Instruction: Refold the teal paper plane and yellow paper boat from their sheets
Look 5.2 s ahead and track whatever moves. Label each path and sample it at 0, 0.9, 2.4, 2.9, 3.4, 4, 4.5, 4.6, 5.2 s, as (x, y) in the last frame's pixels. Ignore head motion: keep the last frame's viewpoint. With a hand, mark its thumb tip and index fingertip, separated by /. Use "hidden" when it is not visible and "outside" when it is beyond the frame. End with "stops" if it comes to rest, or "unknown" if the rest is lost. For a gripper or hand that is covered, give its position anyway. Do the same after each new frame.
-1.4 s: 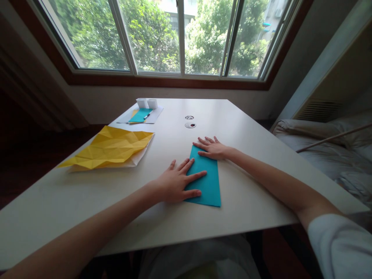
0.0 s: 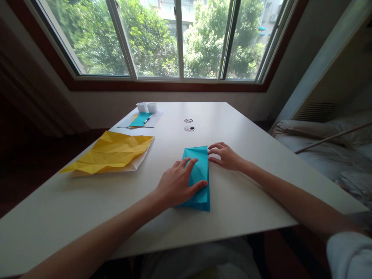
teal folding paper sheet: (195, 177) (194, 181) (191, 168) (192, 168) (194, 182) (194, 184) stops
left hand: (206, 181)/(198, 160) (211, 203)/(196, 170) (166, 165)/(168, 140) (172, 169)/(185, 167) (193, 171)/(187, 167) (190, 176)/(187, 156) unknown
right hand: (209, 159)/(207, 156) (210, 161)/(198, 152) (209, 165)/(202, 158) (209, 161)/(203, 157) (202, 165)/(204, 161) (205, 167)/(208, 150) (208, 169)/(206, 150) (208, 170)/(205, 148) (210, 169)/(199, 167)

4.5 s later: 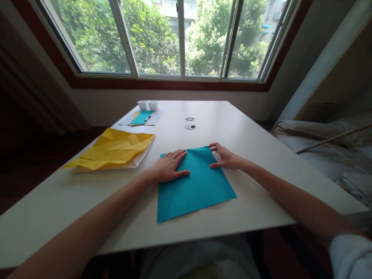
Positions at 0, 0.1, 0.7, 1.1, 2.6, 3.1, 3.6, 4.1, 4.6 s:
teal folding paper sheet: (194, 181) (194, 181) (194, 183) (194, 183) (193, 183) (192, 184) (196, 163) (196, 158) (195, 159)
right hand: (209, 167)/(207, 148) (209, 167)/(206, 146) (211, 167)/(199, 165) (212, 169)/(202, 168) (200, 162)/(197, 151) (206, 170)/(198, 164) (201, 182)/(196, 176) (210, 162)/(207, 162) (221, 164)/(207, 160)

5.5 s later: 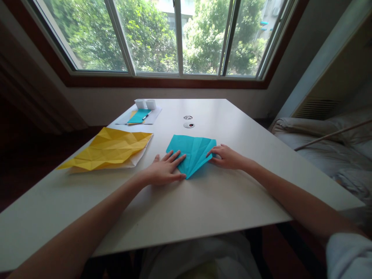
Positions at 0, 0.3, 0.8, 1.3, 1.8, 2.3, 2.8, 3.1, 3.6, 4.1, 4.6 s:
teal folding paper sheet: (191, 154) (191, 154) (191, 156) (190, 155) (190, 155) (189, 155) (189, 154) (189, 153) (190, 152) (197, 148) (198, 148)
left hand: (186, 176)/(186, 155) (188, 176)/(187, 156) (191, 177)/(188, 157) (192, 177)/(186, 157) (195, 174)/(186, 157) unknown
right hand: (208, 160)/(207, 159) (203, 157)/(204, 150) (206, 159)/(204, 150) (201, 169)/(193, 165) (198, 169)/(193, 165) (196, 168)/(195, 161) (209, 155)/(207, 145) (199, 181)/(188, 170) (198, 178)/(189, 163) (201, 172)/(194, 158) (201, 165)/(197, 152)

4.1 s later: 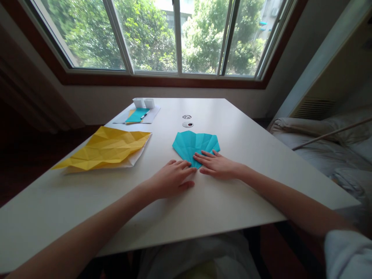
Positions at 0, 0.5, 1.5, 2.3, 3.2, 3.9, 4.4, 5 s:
teal folding paper sheet: (196, 147) (197, 148) (212, 168) (197, 182) (195, 183) (191, 178) stops
left hand: (193, 183)/(196, 172) (191, 175)/(195, 172) (186, 170)/(191, 170) (180, 165)/(187, 161) (177, 172)/(187, 174) (184, 165)/(189, 161) (186, 166)/(192, 159) (186, 166)/(192, 159)
right hand: (200, 172)/(193, 158) (200, 164)/(196, 152) (204, 172)/(194, 166) (200, 172)/(194, 164) (201, 175)/(194, 167) (198, 177)/(190, 165) (207, 158)/(204, 148) (208, 146)/(201, 157)

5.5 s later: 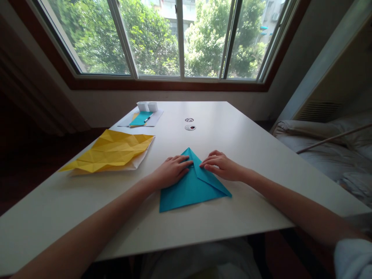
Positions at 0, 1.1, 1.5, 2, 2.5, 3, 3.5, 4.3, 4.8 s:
teal folding paper sheet: (192, 183) (192, 183) (192, 183) (193, 183) (193, 183) (192, 183) (193, 184) (192, 183) (186, 178)
left hand: (190, 170)/(195, 163) (188, 169)/(195, 164) (188, 169)/(196, 165) (189, 170)/(196, 165) (189, 170)/(196, 165) (190, 170)/(192, 162) (190, 170)/(196, 165) (190, 170)/(195, 166) (182, 164)/(183, 159)
right hand: (205, 167)/(200, 169) (203, 168)/(202, 158) (189, 151)/(194, 148) (187, 147)/(193, 145) (189, 150)/(194, 149) (192, 159)/(200, 158) (198, 182)/(208, 172) (227, 209)/(216, 178) (203, 178)/(199, 168)

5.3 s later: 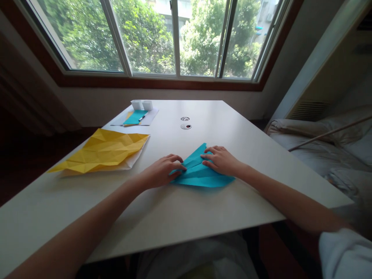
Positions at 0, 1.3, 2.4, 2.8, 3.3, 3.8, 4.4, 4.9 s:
teal folding paper sheet: (202, 170) (196, 163) stops
left hand: (181, 172)/(187, 172) (187, 180)/(194, 178) (190, 182)/(197, 177) (190, 182)/(197, 177) (188, 182)/(195, 176) (191, 185)/(193, 179) (191, 188)/(200, 180) (191, 191)/(197, 181)
right hand: (203, 162)/(200, 157) (210, 171)/(200, 170) (205, 164)/(210, 155) (203, 166)/(205, 162) (202, 170)/(201, 166) (202, 173)/(200, 169) (202, 179)/(199, 167) (203, 179)/(197, 170)

